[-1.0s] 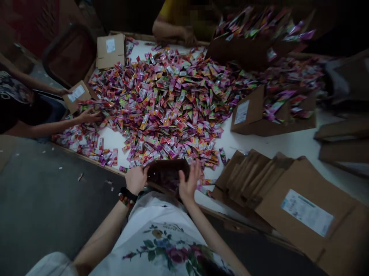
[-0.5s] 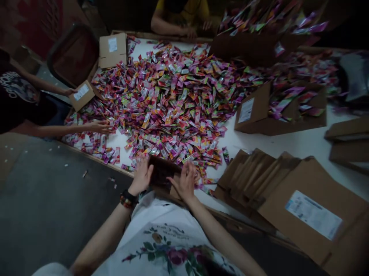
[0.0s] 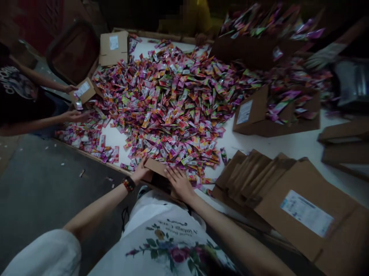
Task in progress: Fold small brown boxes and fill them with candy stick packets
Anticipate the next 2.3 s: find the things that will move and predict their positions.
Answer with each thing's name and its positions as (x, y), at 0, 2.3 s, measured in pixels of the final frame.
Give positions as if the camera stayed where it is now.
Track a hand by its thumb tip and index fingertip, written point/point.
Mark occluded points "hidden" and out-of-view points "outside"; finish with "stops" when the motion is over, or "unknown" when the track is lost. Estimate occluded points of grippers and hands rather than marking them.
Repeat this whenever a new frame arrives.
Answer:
right hand: (170, 179)/(164, 171) (173, 132)/(173, 128)

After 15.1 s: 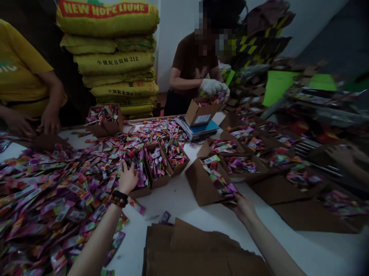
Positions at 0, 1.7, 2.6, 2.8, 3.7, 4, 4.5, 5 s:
small brown cardboard box with white label: (205, 249) outside outside outside outside outside outside outside

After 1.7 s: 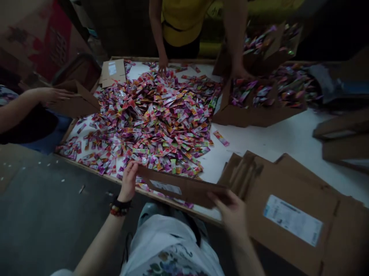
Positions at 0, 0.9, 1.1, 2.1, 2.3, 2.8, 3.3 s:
small brown cardboard box with white label: (179, 188) (149, 179) (144, 181) (154, 186) (152, 180) (140, 164) (164, 185)
left hand: (142, 165)/(141, 166) (125, 175)/(121, 171) (124, 170)/(125, 165) (153, 179)/(148, 157) (150, 192)/(158, 165) (133, 174)/(119, 149) (143, 185)/(150, 183)

